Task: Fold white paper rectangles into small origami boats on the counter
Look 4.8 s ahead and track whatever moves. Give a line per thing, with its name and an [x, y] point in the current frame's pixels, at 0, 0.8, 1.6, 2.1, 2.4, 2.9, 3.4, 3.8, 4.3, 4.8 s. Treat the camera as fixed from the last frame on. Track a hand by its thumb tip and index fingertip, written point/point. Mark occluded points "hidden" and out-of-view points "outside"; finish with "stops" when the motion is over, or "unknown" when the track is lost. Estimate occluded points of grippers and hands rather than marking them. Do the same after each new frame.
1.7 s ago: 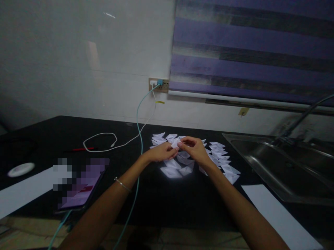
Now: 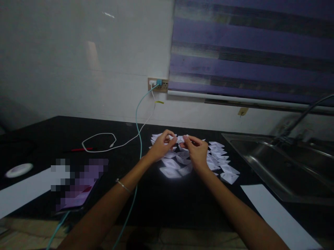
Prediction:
small white origami boat: [179, 140] [175, 138] [176, 142] [174, 140] [176, 140] [175, 143] [172, 142] [174, 141] [174, 145] [177, 148]
left hand: [178, 139]/[175, 138] [177, 137]/[173, 136] [175, 141]/[174, 145] [169, 134]/[169, 147] [174, 137]/[174, 147] [173, 142]/[170, 151] [170, 135]/[171, 143] [172, 145]/[175, 143] [174, 144]/[175, 147] [175, 149]/[176, 153]
right hand: [184, 136]/[183, 137] [185, 135]/[185, 136] [178, 143]/[178, 142] [181, 141]/[179, 145] [181, 138]/[180, 139] [178, 145]/[179, 146] [180, 144]/[180, 152] [181, 143]/[177, 138] [177, 147]/[176, 145] [180, 147]/[180, 150]

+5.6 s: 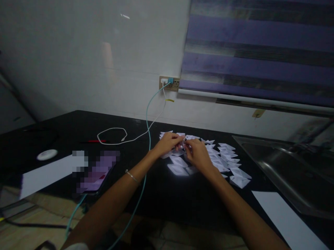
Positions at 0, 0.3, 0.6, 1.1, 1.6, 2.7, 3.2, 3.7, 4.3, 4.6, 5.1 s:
small white origami boat: [184, 144] [183, 148] [160, 153] [161, 154] hidden [162, 153] stops
white paper rectangle: [286, 221] [286, 221] [286, 221] [286, 221] [286, 221] [286, 221] [279, 214] [278, 211] [278, 216] [276, 212] [303, 202]
left hand: [185, 137]/[183, 146] [170, 126]/[171, 137] [162, 125]/[163, 135] [169, 131]/[167, 140] [170, 132]/[168, 140] [169, 131]/[167, 140] [171, 133]/[171, 140] [169, 134]/[168, 142] [168, 133]/[166, 141] [168, 133]/[166, 142] [170, 129]/[170, 136]
right hand: [187, 146]/[184, 145] [182, 148]/[179, 148] [162, 158]/[161, 159] [164, 157]/[163, 157] unknown

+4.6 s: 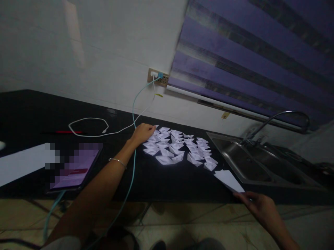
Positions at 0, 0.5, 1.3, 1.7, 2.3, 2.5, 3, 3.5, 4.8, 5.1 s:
white paper rectangle: [231, 183] [246, 174] [169, 127] [171, 128] [172, 130] [172, 130] [173, 130] [174, 129] [174, 133] [175, 133]
left hand: [156, 127]/[153, 135] [159, 123]/[158, 130] [176, 134]/[172, 128] [175, 135]/[170, 125] [176, 136]/[173, 129] [176, 136]/[173, 129] [177, 136]/[174, 129] [174, 136]/[172, 135] [170, 136]/[167, 142] [171, 135]/[164, 144]
right hand: [237, 194]/[237, 198] [257, 182]/[256, 183] [175, 122]/[176, 122] [174, 129]/[178, 129] [176, 128]/[177, 135] [177, 127]/[177, 135] [177, 127]/[178, 135] [179, 127]/[178, 134] [176, 133]/[175, 136] [177, 132]/[177, 137]

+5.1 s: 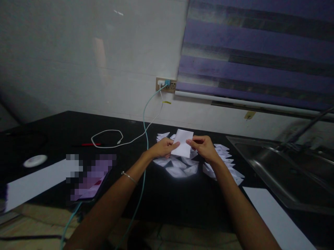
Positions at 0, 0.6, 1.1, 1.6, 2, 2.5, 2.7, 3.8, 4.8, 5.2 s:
white paper rectangle: [183, 143] [180, 148] [179, 150] [181, 144] [180, 143] [181, 148] [182, 149] [178, 137] stops
left hand: [180, 144]/[174, 154] [178, 139]/[175, 151] [176, 134]/[174, 147] [179, 141]/[178, 146] [174, 140]/[178, 138] [179, 141]/[182, 152] [182, 148]/[180, 156] [177, 131]/[175, 146] [178, 132]/[175, 145] [174, 130]/[173, 146]
right hand: [187, 141]/[188, 146] [185, 145]/[191, 152] [184, 147]/[190, 154] [186, 141]/[187, 146] [186, 140]/[184, 136] [185, 143]/[182, 139] [185, 140]/[181, 137] [177, 147]/[177, 151] [175, 148]/[174, 155] [175, 148]/[175, 155]

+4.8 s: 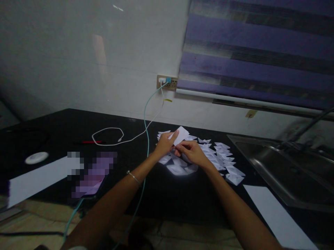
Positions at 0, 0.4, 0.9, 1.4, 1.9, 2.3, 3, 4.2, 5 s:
white paper rectangle: [180, 136] [180, 136] [181, 135] [180, 135] [184, 131] [183, 132] [184, 131] [175, 141] [176, 140]
left hand: [179, 130]/[176, 142] [175, 128]/[174, 144] [175, 129]/[175, 143] [176, 129]/[174, 142] [178, 138]/[178, 135] [180, 138]/[180, 140] [178, 136]/[178, 142] [179, 143]/[174, 151] [173, 129]/[169, 146]
right hand: [176, 146]/[175, 153] [177, 146]/[176, 153] [177, 144]/[177, 152] [177, 143]/[178, 152] [183, 139]/[183, 145] [182, 140]/[182, 146] [183, 139]/[182, 143] [179, 149]/[183, 155] [180, 149]/[183, 155]

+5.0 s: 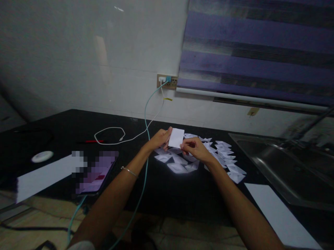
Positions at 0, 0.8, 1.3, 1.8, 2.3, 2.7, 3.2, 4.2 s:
white paper rectangle: [176, 138] [175, 140] [176, 138] [179, 132] [178, 139] [179, 145] [181, 142] [181, 142]
left hand: [173, 128]/[169, 144] [175, 129]/[174, 139] [176, 130]/[174, 136] [176, 134]/[174, 139] [178, 140]/[178, 140] [184, 147]/[187, 145] [183, 140]/[182, 144] [183, 134]/[185, 133]
right hand: [180, 147]/[184, 153] [179, 149]/[183, 155] [181, 145]/[184, 151] [187, 136]/[188, 129] [187, 137]/[182, 130] [185, 139]/[180, 137] [182, 139]/[187, 136] [182, 139]/[181, 142]

